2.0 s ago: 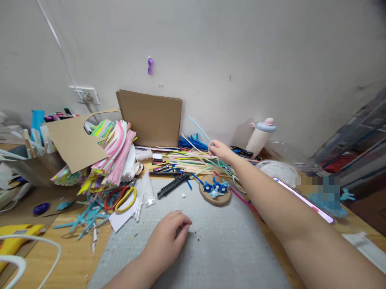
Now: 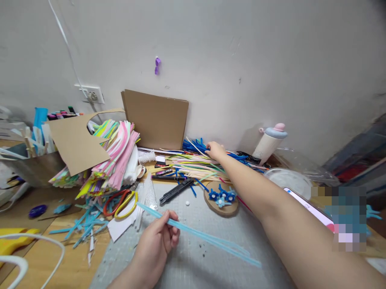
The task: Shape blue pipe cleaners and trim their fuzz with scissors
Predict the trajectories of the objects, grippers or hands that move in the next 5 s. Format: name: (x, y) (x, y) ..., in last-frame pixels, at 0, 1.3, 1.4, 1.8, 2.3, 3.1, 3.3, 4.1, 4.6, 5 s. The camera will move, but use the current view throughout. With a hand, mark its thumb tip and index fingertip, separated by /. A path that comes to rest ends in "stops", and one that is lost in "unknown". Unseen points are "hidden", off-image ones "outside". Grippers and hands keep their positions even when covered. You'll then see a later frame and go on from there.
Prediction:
light blue pipe cleaner: (199, 235) (202, 239) (202, 240) (197, 235) (199, 237) (200, 238) (199, 239) (178, 235) (168, 241) (170, 241)
light blue pipe cleaner: (198, 233) (199, 236) (200, 236) (195, 232) (197, 234) (198, 235) (196, 236) (176, 233) (166, 240) (168, 240)
dark blue pipe cleaner: hidden hidden hidden hidden hidden (240, 151) (246, 143) (181, 226) (169, 235) (177, 249)
left hand: (171, 211)/(174, 218) (172, 214)/(177, 219) (173, 214)/(177, 220) (172, 213)/(176, 218) (173, 214)/(176, 219) (174, 214)/(177, 220) (174, 214)/(177, 221) (188, 225)/(192, 234) (173, 213)/(180, 219) (172, 212)/(180, 218)
right hand: (205, 149)/(207, 146) (235, 148)/(228, 146) (242, 148)/(235, 147) (234, 155)/(234, 154) (239, 166)/(240, 166) (245, 143)/(245, 146) (270, 122)/(267, 122) (184, 175)/(181, 170) (206, 163)/(205, 160) (194, 184)/(203, 182)

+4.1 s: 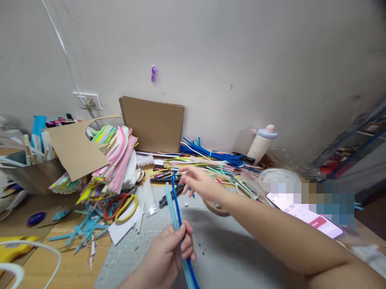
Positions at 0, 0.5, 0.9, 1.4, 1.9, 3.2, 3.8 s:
light blue pipe cleaner: (178, 233) (168, 240) (170, 240) (174, 244) (185, 255) (228, 283) (210, 250)
light blue pipe cleaner: (176, 231) (167, 240) (169, 239) (176, 244) (188, 255) (226, 277) (210, 245)
dark blue pipe cleaner: (180, 225) (169, 234) (177, 247) (178, 241) (188, 250) (225, 276) (208, 241)
dark blue pipe cleaner: hidden (189, 180) (187, 179) (187, 154) (196, 241) (229, 282) (207, 239)
left hand: (187, 223)/(191, 231) (172, 213)/(180, 219) (172, 213)/(179, 217) (171, 213)/(178, 214) (174, 215)/(180, 202) (191, 262)/(189, 254) (205, 242)/(197, 233)
right hand: (182, 177)/(179, 172) (203, 164)/(202, 162) (192, 186)/(200, 183) (206, 140)/(206, 142) (223, 244)/(226, 253) (246, 288)/outside (211, 245)/(210, 252)

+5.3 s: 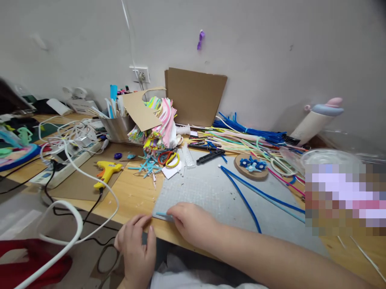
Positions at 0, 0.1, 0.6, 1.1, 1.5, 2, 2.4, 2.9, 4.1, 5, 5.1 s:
light blue pipe cleaner: (164, 215) (162, 216) (168, 214) (165, 215) (163, 215) (163, 216) (202, 217) (210, 225) (162, 216) (159, 217) (157, 217)
right hand: (176, 218)/(167, 220) (174, 218)/(167, 221) (178, 216)/(170, 216) (176, 219)/(169, 218) (176, 219)/(165, 219) (176, 220)/(167, 220) (215, 220)/(204, 219) (231, 194)/(228, 193) (173, 217)/(167, 221) (170, 218)/(169, 219) (166, 217)/(168, 220)

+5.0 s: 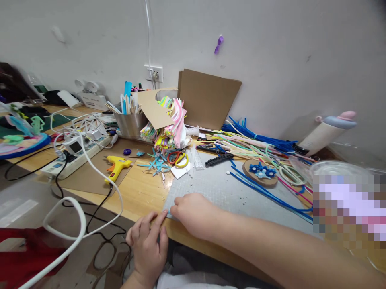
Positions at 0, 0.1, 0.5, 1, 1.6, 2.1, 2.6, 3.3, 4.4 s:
light blue pipe cleaner: (169, 215) (168, 215) (209, 194) (316, 252) (310, 239) (255, 188) (255, 185) (290, 235) (287, 232)
left hand: (161, 226)/(165, 213) (161, 227)/(166, 213) (161, 227)/(164, 214) (247, 191)/(249, 191) (262, 185)/(252, 186) (250, 179)/(248, 180) (256, 178)/(248, 180) (256, 173)/(251, 176) (255, 178)/(247, 178)
right hand: (181, 217)/(180, 218) (178, 215)/(179, 219) (174, 218)/(176, 224) (250, 189)/(247, 192) (260, 186)/(256, 188) (250, 190)/(251, 187) (255, 186)/(256, 189) stops

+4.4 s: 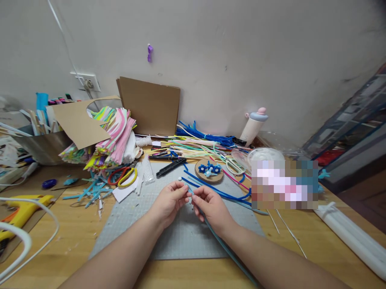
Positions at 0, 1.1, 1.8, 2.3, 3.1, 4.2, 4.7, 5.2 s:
light blue pipe cleaner: (217, 238) (217, 238) (219, 240) (218, 239) (220, 239) (223, 242) (155, 226) (144, 241)
left hand: (191, 187)/(186, 188) (191, 188)/(190, 192) (188, 186)/(191, 194) (189, 189)/(193, 192) (195, 196)/(193, 193) (194, 193)/(189, 194) (152, 226)/(153, 223) (136, 246)/(144, 237)
right hand: (191, 195)/(194, 196) (192, 195)/(195, 200) (192, 196)/(195, 201) (193, 194)/(197, 198) (194, 201)/(195, 203) (191, 198)/(196, 201) (159, 236)/(156, 233) (148, 250)/(152, 254)

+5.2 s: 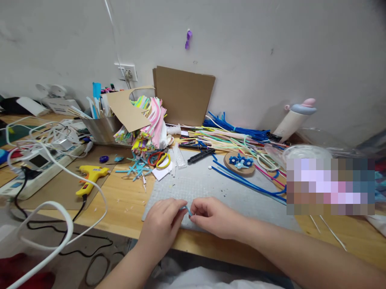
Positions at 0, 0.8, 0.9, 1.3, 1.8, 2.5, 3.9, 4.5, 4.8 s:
light blue pipe cleaner: (188, 211) (194, 225) (193, 219) (209, 214) (202, 216) (205, 215) (183, 190) (263, 235) (284, 223)
left hand: (183, 213)/(188, 208) (177, 221)/(180, 225) (176, 220)/(178, 224) (135, 217)/(136, 213) (138, 231)/(144, 220) (139, 231)/(147, 218) (139, 232)/(146, 219) (213, 191)/(212, 190) (249, 174)/(244, 175)
right hand: (192, 219)/(195, 222) (203, 223)/(204, 230) (196, 222)/(191, 224) (171, 218)/(168, 221) (164, 220)/(162, 224) (168, 221)/(164, 224) (158, 221)/(161, 226) (219, 191)/(222, 193) (247, 173)/(246, 174)

